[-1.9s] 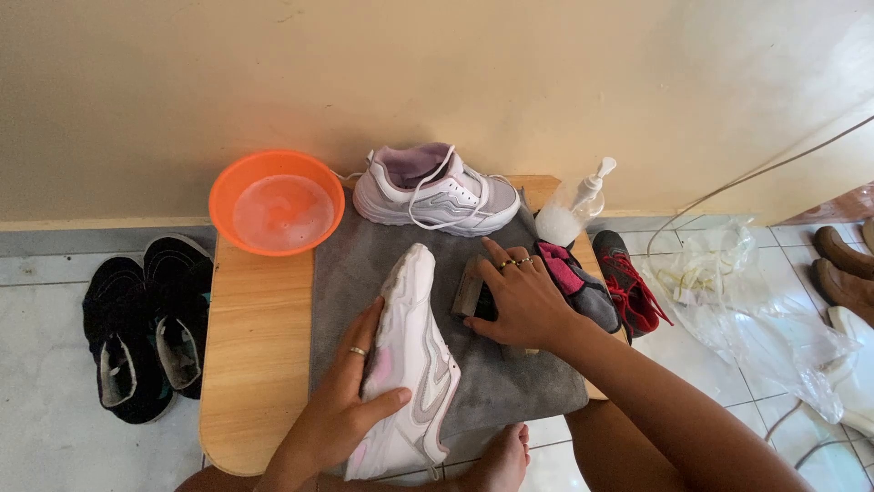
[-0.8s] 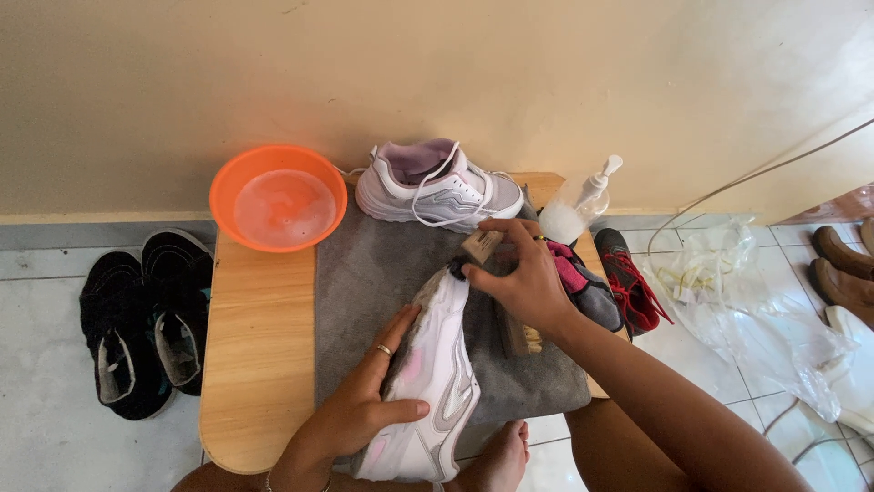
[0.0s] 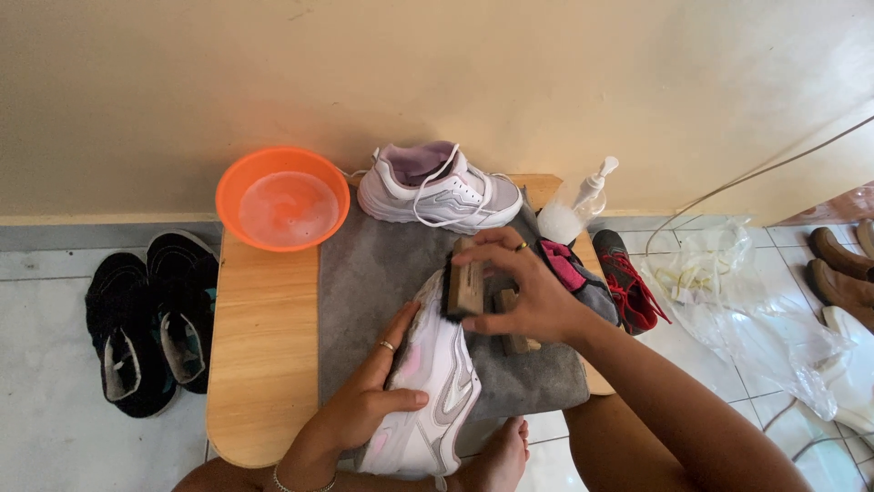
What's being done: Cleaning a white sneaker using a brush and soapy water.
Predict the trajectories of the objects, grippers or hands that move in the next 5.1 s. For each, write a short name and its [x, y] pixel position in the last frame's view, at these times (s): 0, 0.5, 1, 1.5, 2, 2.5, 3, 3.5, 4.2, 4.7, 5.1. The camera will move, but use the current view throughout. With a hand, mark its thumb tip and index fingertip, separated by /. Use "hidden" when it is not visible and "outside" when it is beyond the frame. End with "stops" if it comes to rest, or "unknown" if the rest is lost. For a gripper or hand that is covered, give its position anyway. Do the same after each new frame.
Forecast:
wooden brush with black bristles: [464, 282] [474, 280] [468, 272] [463, 267] [460, 262] [442, 305] [448, 287] [455, 264] [463, 267] [475, 252] [472, 271]
right hand: [471, 328]/[457, 266] [482, 319]/[472, 261] [462, 310]/[462, 251] [458, 299]/[467, 246] [454, 297]/[462, 243] [446, 344]/[437, 281] [446, 326]/[450, 265] [448, 298]/[456, 244] [456, 303]/[465, 248] [467, 281]/[475, 234] [471, 309]/[466, 255]

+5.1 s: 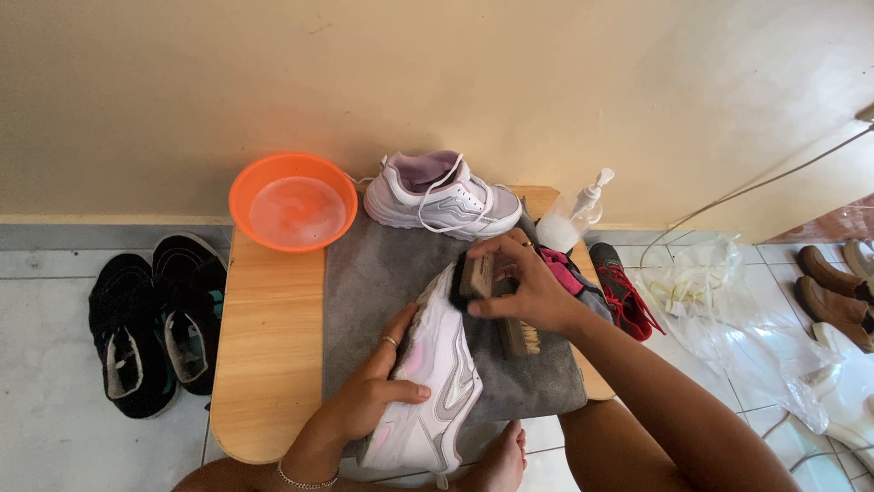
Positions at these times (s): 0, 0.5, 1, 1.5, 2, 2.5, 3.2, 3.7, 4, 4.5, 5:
wooden brush with black bristles: [475, 275] [487, 256] [464, 267] [440, 303] [441, 297] [450, 274] [446, 329] [477, 254] [478, 252] [460, 266] [454, 271]
right hand: [474, 312]/[470, 260] [477, 278]/[483, 240] [464, 302]/[459, 247] [449, 354]/[427, 297] [440, 334]/[439, 276] [445, 311]/[448, 256] [460, 375]/[432, 321] [467, 287]/[479, 235] [467, 283]/[478, 235] [455, 301]/[457, 249] [454, 314]/[447, 259]

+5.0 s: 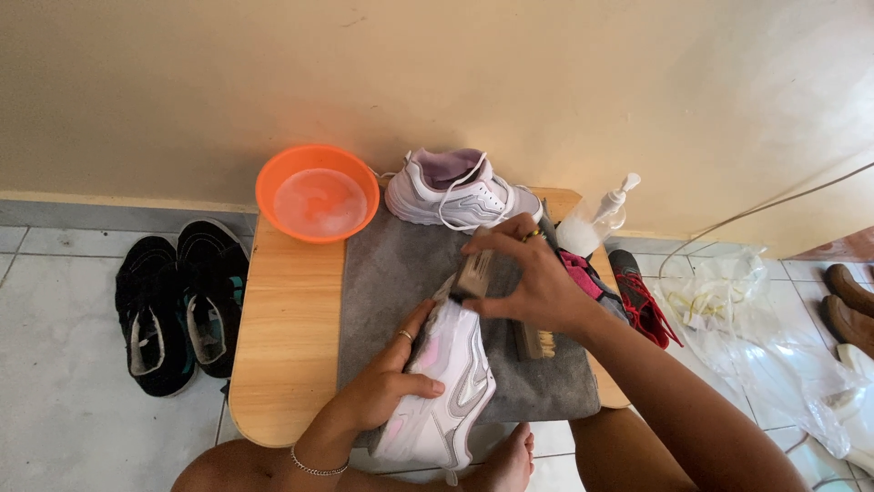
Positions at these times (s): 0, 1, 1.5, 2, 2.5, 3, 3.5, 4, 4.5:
wooden brush with black bristles: [472, 269] [489, 256] [448, 302] [444, 317] [475, 271] [485, 266] [521, 262] [506, 268] [506, 268]
gray and pink cloth: [589, 282] [589, 282] [589, 282] [589, 282] [589, 282] [589, 282] [589, 282] [567, 281] [521, 277]
right hand: [471, 312]/[466, 257] [480, 281]/[486, 237] [460, 350]/[438, 292] [457, 366]/[435, 309] [469, 308]/[470, 253] [478, 302]/[480, 247] [502, 287]/[516, 242] [562, 307]/[570, 257] [507, 279]/[504, 241]

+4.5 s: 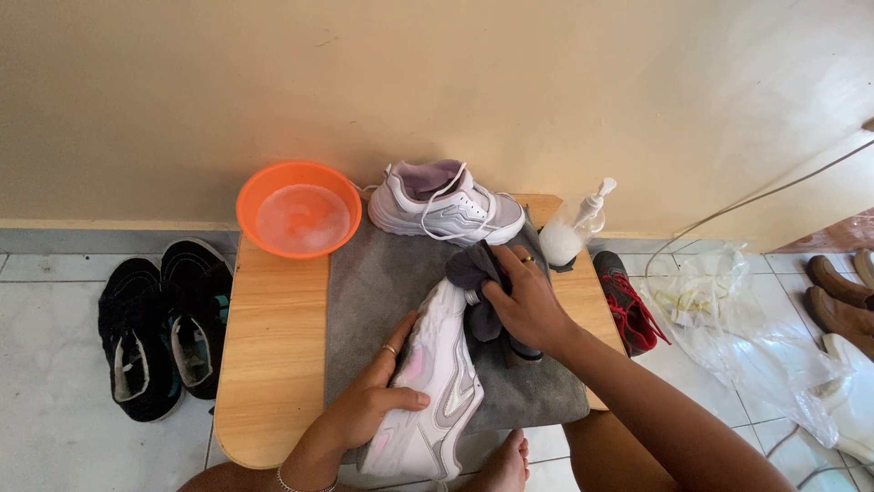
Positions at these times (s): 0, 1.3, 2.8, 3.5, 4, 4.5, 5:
gray and pink cloth: [486, 290] [534, 288] [528, 282] [460, 293] [471, 332] [466, 295] [496, 301]
right hand: [491, 286]/[487, 248] [496, 346]/[490, 325] [527, 291]/[522, 268] [461, 315]/[454, 275] [485, 338]/[467, 311] [467, 320]/[467, 274] [495, 289]/[487, 256]

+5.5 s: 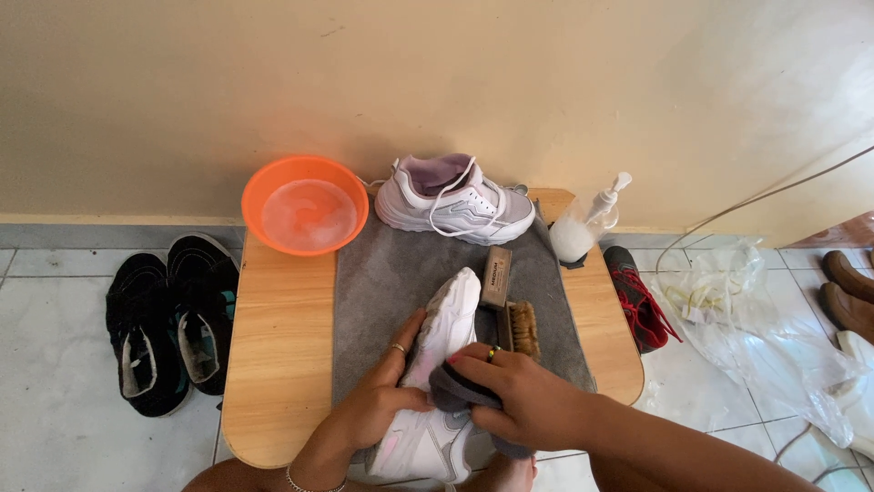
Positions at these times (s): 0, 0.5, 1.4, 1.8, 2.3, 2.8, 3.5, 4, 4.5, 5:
white sneaker without laces: [434, 380] [442, 379] [409, 328] [424, 332] [373, 346] [406, 358] [432, 355] [432, 357] [437, 355] [438, 361]
wooden brush with tan bristles: [519, 329] [519, 329] [519, 329] [519, 329] [519, 329] [519, 329] [509, 342] [538, 289] [326, 193] [299, 206]
gray and pink cloth: [471, 394] [556, 296] [536, 296] stops
left hand: [425, 405]/[424, 316] [431, 401]/[425, 314] [409, 388]/[329, 298] [372, 379]/[364, 301] [315, 376]/[339, 334] [354, 342]/[376, 318] [407, 351]/[393, 298] [404, 344]/[400, 304] [411, 343]/[401, 298] [412, 342]/[404, 295]
right hand: [483, 415]/[448, 373] [543, 284]/[563, 260] [486, 424]/[465, 382] [537, 393]/[537, 372] [535, 326]/[530, 281] [533, 376]/[520, 301] [521, 375]/[521, 342] [539, 324]/[529, 259] [336, 214]/[368, 188] [314, 231]/[343, 212]

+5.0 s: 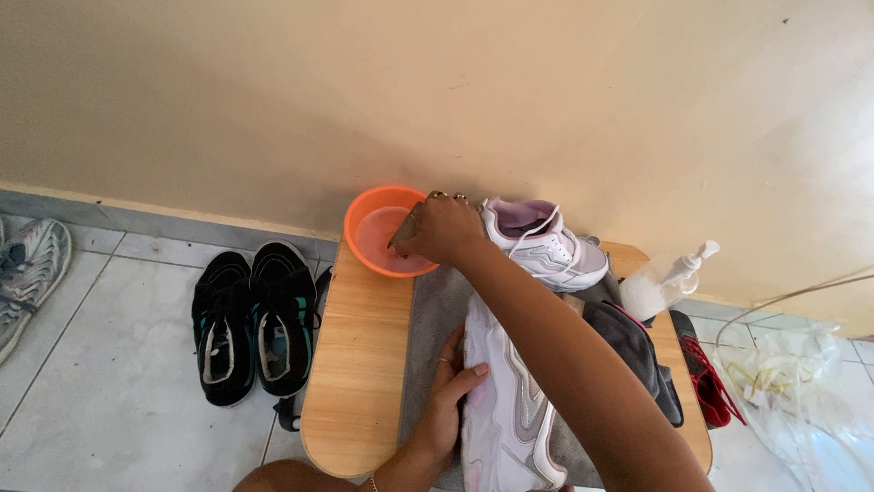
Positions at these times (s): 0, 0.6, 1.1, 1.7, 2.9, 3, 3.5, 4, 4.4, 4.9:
white sneaker without laces: [503, 399] [508, 391] [504, 389] [498, 411] [522, 429] [526, 431] [527, 431] [528, 434] [524, 432] [513, 427]
wooden brush with tan bristles: [407, 230] [422, 149] [441, 208] [602, 453] [623, 385] [625, 345] [625, 370] [617, 370] [614, 363] [609, 406]
left hand: [482, 375]/[474, 327] [481, 370]/[472, 327] [478, 370]/[472, 327] [492, 381]/[495, 342] [510, 406]/[514, 353] [513, 409]/[518, 355] [514, 411]/[516, 354] [516, 418]/[515, 356] [514, 415]/[514, 353] [506, 407]/[508, 351]
right hand: [399, 252]/[427, 238] [409, 168]/[448, 113] [431, 235]/[437, 186] outside/[536, 440] [588, 442]/[581, 349] [583, 388]/[611, 307] [590, 420]/[608, 309] [585, 422]/[589, 322] [572, 419]/[597, 312] [569, 470]/[552, 358]

